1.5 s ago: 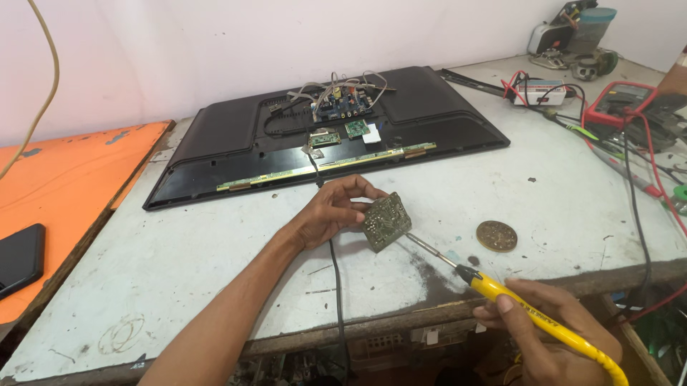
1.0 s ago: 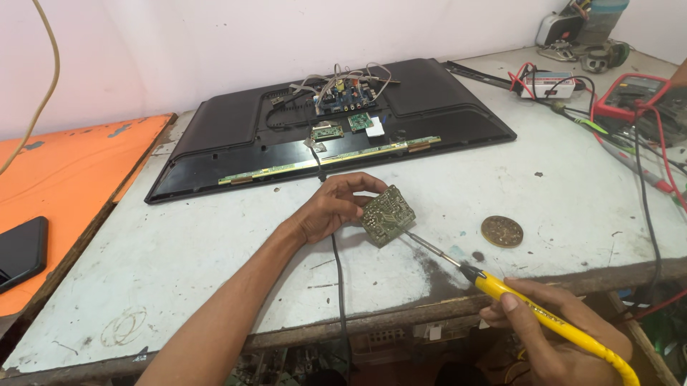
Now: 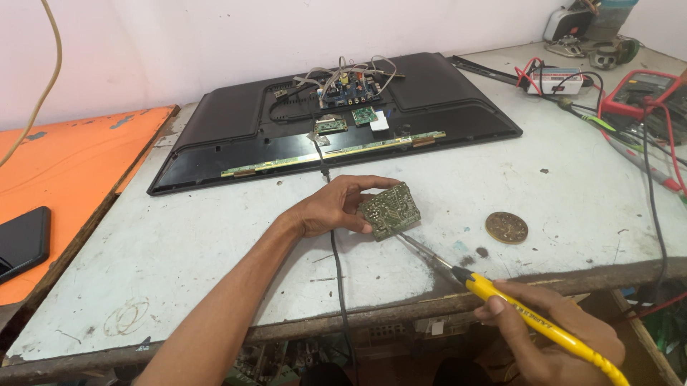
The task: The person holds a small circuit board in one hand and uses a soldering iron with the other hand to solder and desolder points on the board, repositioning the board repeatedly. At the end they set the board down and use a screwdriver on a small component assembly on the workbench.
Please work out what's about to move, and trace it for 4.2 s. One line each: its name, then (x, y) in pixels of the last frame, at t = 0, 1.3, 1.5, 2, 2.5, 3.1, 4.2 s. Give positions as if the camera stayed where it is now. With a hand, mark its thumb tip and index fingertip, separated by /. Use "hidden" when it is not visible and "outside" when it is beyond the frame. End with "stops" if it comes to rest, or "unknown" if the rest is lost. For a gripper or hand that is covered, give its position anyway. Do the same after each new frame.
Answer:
small green circuit board: (390, 211) (386, 208) (386, 208) (388, 204) (389, 199) (391, 197) (394, 194)
yellow soldering iron: (487, 292) (506, 260) (507, 259) (512, 258) (517, 257) (521, 259) (536, 259)
left hand: (369, 235)/(400, 187) (372, 240)/(393, 186) (371, 239)/(392, 184) (375, 236)/(391, 179) (379, 232)/(389, 175) (381, 231)/(390, 172) (389, 227)/(394, 164)
right hand: (495, 296)/(501, 284) (532, 254)/(516, 261) (533, 253)/(517, 261) (539, 254)/(519, 256) (545, 255)/(524, 258) (548, 257)/(530, 257) (569, 256)/(546, 258)

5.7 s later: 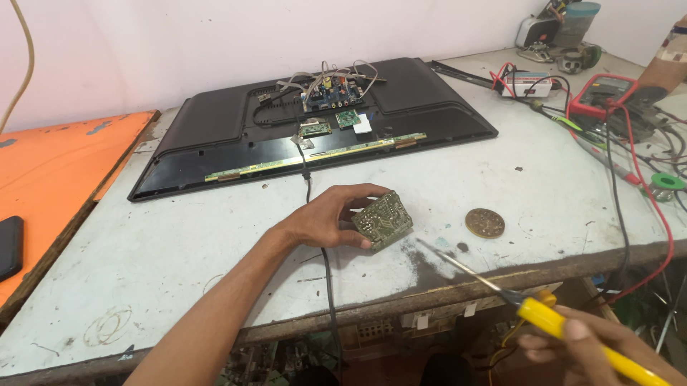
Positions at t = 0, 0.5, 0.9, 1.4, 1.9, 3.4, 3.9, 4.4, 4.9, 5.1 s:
small green circuit board: (382, 221) (381, 220) (381, 220) (381, 220) (382, 221) (385, 201) (380, 223) stops
yellow soldering iron: (543, 317) (482, 312) (476, 311) (468, 315) (467, 312) (540, 322) (520, 309) (494, 310) (546, 355) (523, 354)
left hand: (368, 250)/(392, 194) (367, 251)/(390, 196) (369, 252)/(391, 196) (368, 250)/(390, 195) (368, 251)/(390, 196) (380, 241)/(396, 171) (368, 253)/(391, 196) stops
right hand: (564, 321)/(556, 311) (497, 318)/(497, 303) (488, 316)/(490, 303) (476, 330)/(477, 315) (476, 321)/(480, 306) (552, 333)/(562, 310) (545, 320)/(543, 303) (509, 315)/(510, 305) (548, 365)/(539, 361) (527, 371)/(530, 353)

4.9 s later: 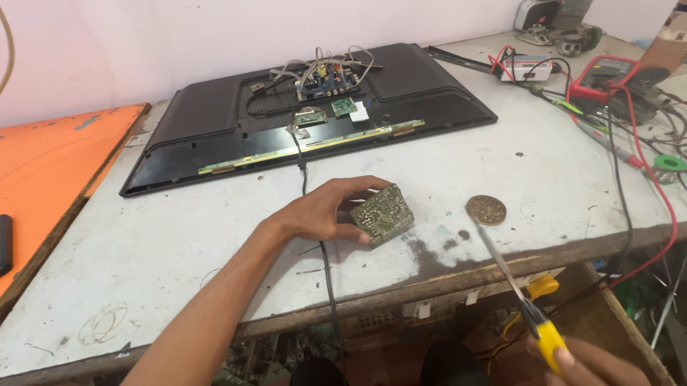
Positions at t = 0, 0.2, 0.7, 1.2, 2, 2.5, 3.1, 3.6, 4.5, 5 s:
small green circuit board: (382, 216) (383, 215) (386, 215) (386, 215) (387, 215) (389, 206) (386, 199) stops
yellow soldering iron: (551, 341) (528, 342) (486, 291) (485, 287) (503, 251) (513, 212) (509, 214) (499, 257) (491, 279) (486, 275)
left hand: (368, 248)/(393, 187) (372, 248)/(392, 187) (373, 247)/(395, 188) (374, 248)/(395, 188) (374, 248)/(395, 187) (379, 239)/(399, 179) (377, 199)/(391, 172) (379, 218)/(392, 172) (387, 222)/(374, 183) (387, 223)/(385, 170)
right hand: (553, 351)/(544, 347) (533, 358)/(535, 341) (513, 296)/(503, 282) (514, 289)/(499, 278) (531, 249)/(512, 237) (536, 199)/(521, 207) (535, 202)/(512, 202) (521, 252)/(511, 241) (513, 282)/(502, 267) (505, 280)/(497, 267)

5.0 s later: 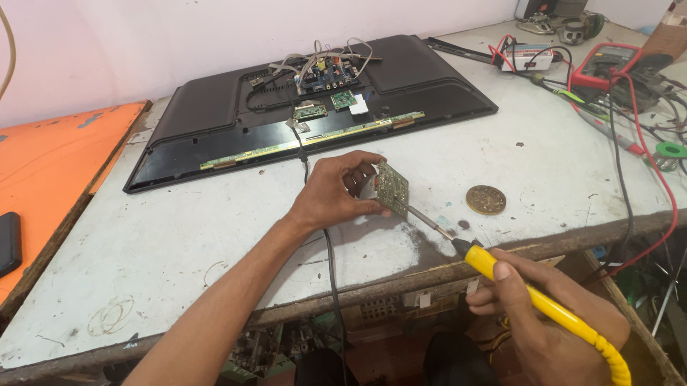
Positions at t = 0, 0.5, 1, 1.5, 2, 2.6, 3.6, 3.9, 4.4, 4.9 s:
yellow soldering iron: (485, 264) (480, 258) (464, 270) (505, 268) (484, 276) (492, 279) (491, 278) (493, 279) (510, 261) (516, 253)
left hand: (388, 215)/(385, 162) (386, 214)/(383, 163) (386, 212)/(380, 160) (379, 168)/(374, 170) (381, 214)/(386, 158) (379, 210)/(392, 164) (378, 205)/(393, 164) (378, 204)/(393, 165) (378, 208)/(391, 166) (381, 209)/(391, 166)
right hand: (504, 267)/(497, 256) (495, 268)/(492, 254) (466, 284)/(471, 259) (513, 277)/(517, 261) (497, 287)/(496, 267) (508, 284)/(504, 272) (507, 281)/(504, 267) (506, 282)/(502, 268) (540, 258)/(523, 256) (543, 249)/(526, 253)

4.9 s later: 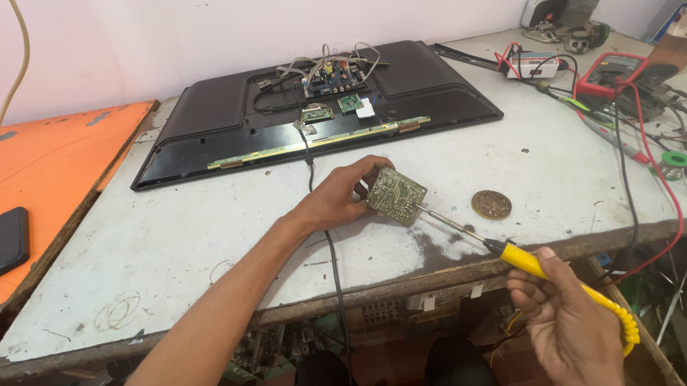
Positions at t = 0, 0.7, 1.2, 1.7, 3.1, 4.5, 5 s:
small green circuit board: (396, 196) (399, 197) (398, 196) (406, 176) (394, 207) stops
yellow soldering iron: (522, 259) (514, 270) (492, 280) (525, 294) (482, 302) (492, 297) (492, 297)
left hand: (386, 212)/(397, 170) (385, 212)/(397, 170) (383, 211)/(398, 169) (380, 190)/(410, 126) (372, 210)/(411, 171) stops
right hand: (549, 256)/(532, 259) (538, 272)/(523, 270) (502, 285)/(500, 270) (544, 315)/(547, 298) (498, 311)/(495, 297) (507, 303)/(502, 286) (503, 304)/(500, 287)

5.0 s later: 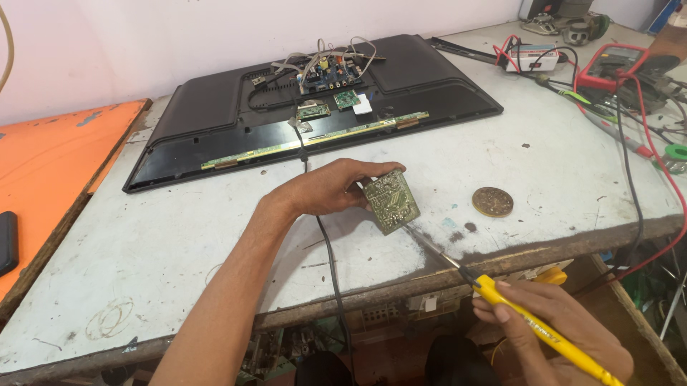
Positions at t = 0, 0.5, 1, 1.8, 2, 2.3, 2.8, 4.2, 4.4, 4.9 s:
yellow soldering iron: (492, 293) (487, 292) (531, 301) (520, 324) (571, 284) (584, 251) (573, 243) (474, 282) stops
left hand: (370, 204)/(406, 165) (370, 203)/(404, 165) (382, 184)/(426, 140) (357, 194)/(393, 159) (356, 194)/(394, 158) (358, 194)/(398, 155) (360, 194)/(398, 155) (366, 199)/(397, 157) stops
right hand: (504, 300)/(500, 283) (500, 300)/(499, 287) (549, 317)/(551, 299) (513, 341)/(514, 309) (592, 305)/(590, 286) (596, 256)/(592, 244) (581, 250)/(581, 237) (486, 287)/(482, 270) stops

